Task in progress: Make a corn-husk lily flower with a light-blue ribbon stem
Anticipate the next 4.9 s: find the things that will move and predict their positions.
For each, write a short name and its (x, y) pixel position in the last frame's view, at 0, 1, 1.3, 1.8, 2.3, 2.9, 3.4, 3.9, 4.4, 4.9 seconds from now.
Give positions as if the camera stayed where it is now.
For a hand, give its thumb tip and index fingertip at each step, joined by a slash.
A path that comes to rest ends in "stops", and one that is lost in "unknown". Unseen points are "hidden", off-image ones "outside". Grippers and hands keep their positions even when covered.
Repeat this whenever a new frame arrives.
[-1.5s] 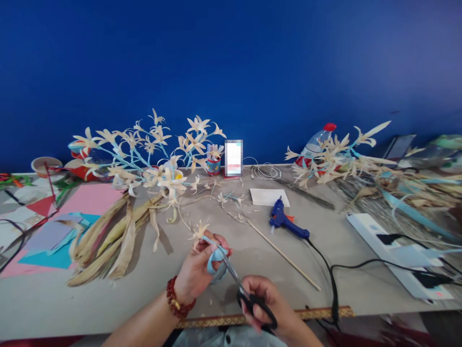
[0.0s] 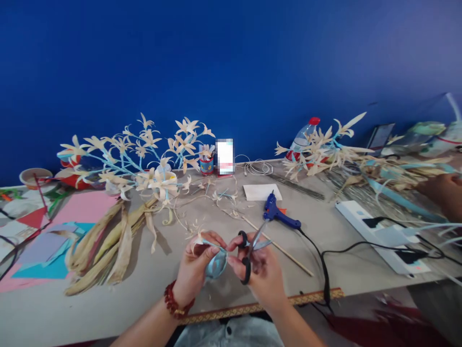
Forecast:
black-handled scissors: (250, 251) (246, 252) (241, 264) (222, 263) (254, 246) (239, 307) (240, 306) (235, 305) stops
corn-husk lily with light-blue ribbon stem: (209, 245) (209, 265) (211, 275) (220, 283) (220, 272) (218, 271) (221, 272) (219, 275) stops
left hand: (218, 245)/(218, 249) (223, 269)/(221, 267) (201, 248)/(209, 242) (220, 273)/(228, 277) (214, 259)/(213, 263) (211, 261)/(211, 261) (218, 271)/(217, 270) (216, 270)/(216, 273) (214, 267)/(215, 269) (217, 270)/(217, 271)
right hand: (228, 258)/(236, 245) (225, 271)/(235, 255) (232, 275)/(237, 265) (232, 275)/(230, 266) (237, 264)/(242, 254) (239, 332)/(248, 319) (242, 325)/(245, 317) (225, 319)/(240, 318) (224, 318)/(242, 317) (229, 324)/(244, 315)

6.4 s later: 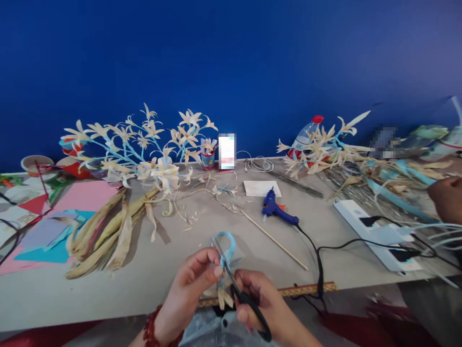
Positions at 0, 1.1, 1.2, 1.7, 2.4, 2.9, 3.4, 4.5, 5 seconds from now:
black-handled scissors: (237, 289) (241, 289) (241, 288) (242, 285) (242, 285) (242, 284) (242, 283) (254, 259) (254, 259)
corn-husk lily with light-blue ribbon stem: (222, 273) (223, 276) (222, 275) (221, 276) (222, 279) (221, 279) (222, 279) (215, 262) (212, 266)
left hand: (221, 267)/(218, 269) (225, 269)/(220, 271) (224, 269)/(220, 271) (224, 267)/(222, 270) (227, 270)/(226, 273) (225, 269)/(224, 272) (227, 270)/(226, 272) (222, 248)/(223, 251) (225, 251)/(227, 251)
right hand: (241, 317)/(243, 300) (247, 320)/(246, 299) (246, 319)/(248, 298) (247, 316)/(255, 297) (251, 318)/(249, 299) (244, 313)/(255, 295) (245, 314)/(250, 297) (246, 241)/(244, 236) (229, 247)/(223, 251)

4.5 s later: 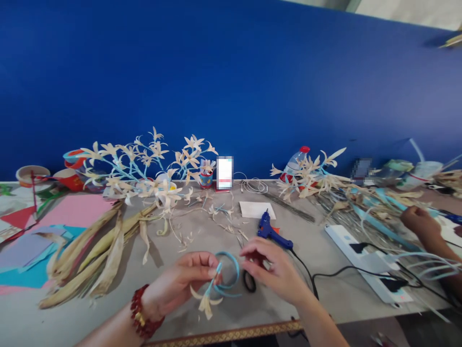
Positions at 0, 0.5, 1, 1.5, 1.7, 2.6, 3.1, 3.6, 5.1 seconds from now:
corn-husk lily with light-blue ribbon stem: (212, 287) (209, 292) (210, 272) (208, 239) (209, 237) (206, 234) (202, 235) stops
left hand: (220, 271)/(221, 275) (223, 275)/(224, 275) (213, 250)/(216, 264) (213, 240)/(215, 241) (213, 240)/(214, 239) (210, 236)/(208, 238) (208, 239)/(208, 238) (208, 238)/(206, 238) (209, 241)/(205, 243)
right hand: (243, 265)/(241, 259) (226, 271)/(221, 275) (228, 264)/(227, 268) (218, 243)/(220, 247) (219, 241)/(220, 246) (218, 244)/(214, 241) (223, 249)/(216, 247) (219, 247)/(214, 239) (219, 248)/(214, 247)

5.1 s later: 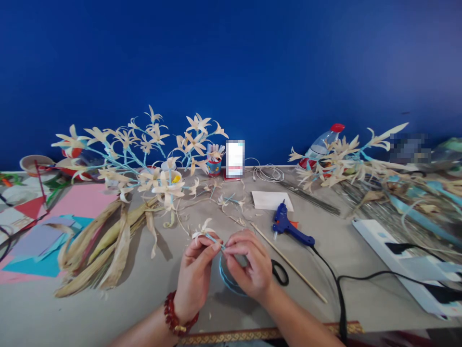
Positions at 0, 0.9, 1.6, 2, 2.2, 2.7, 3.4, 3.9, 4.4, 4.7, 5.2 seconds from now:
left hand: (218, 245)/(214, 247) (217, 245)/(214, 247) (218, 250)/(216, 253) (218, 250)/(217, 254) (217, 252)/(217, 254) (218, 250)/(219, 253) (222, 245)/(224, 247) stops
right hand: (231, 254)/(225, 255) (230, 255)/(220, 252) (233, 259)/(223, 258) (233, 262)/(222, 259) (232, 266)/(220, 264) (230, 253)/(228, 254) (230, 245)/(234, 245) (231, 245)/(234, 247) (232, 247)/(235, 249) (231, 245)/(234, 247) (230, 242)/(233, 245)

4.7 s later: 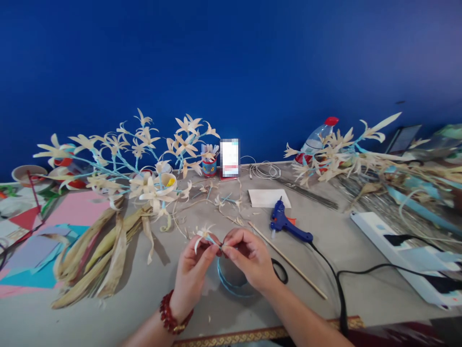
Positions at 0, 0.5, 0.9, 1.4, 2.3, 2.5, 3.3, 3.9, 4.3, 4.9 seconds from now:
corn-husk lily with light-blue ribbon stem: (209, 238) (208, 238) (208, 240) (210, 238) (206, 251) (204, 261) (206, 278) (209, 299) (204, 300) (206, 303)
blue hot glue gun: (284, 222) (284, 222) (284, 222) (284, 222) (284, 222) (284, 222) (284, 222) (284, 216) (315, 212) hidden
left hand: (215, 245)/(215, 246) (215, 244)/(218, 248) (217, 246)/(220, 248) (218, 248)/(217, 250) (215, 252)/(218, 253) (211, 261)/(217, 260) unknown
right hand: (225, 247)/(228, 250) (224, 245)/(227, 247) (225, 247)/(228, 247) (226, 248)/(229, 249) (232, 246)/(227, 253) (234, 279)/(226, 256) (300, 239)/(295, 220) (291, 228)/(285, 215) (310, 220)/(295, 218) unknown

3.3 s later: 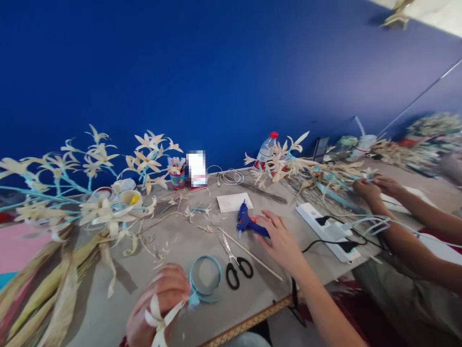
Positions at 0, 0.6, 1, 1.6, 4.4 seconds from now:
corn-husk lily with light-blue ribbon stem: (171, 290) (172, 308) (170, 311) stops
blue hot glue gun: (248, 223) (246, 217) (266, 209) hidden (245, 290)
right hand: (258, 234)/(253, 219) (253, 226)/(248, 216) (264, 216)/(254, 217) unknown

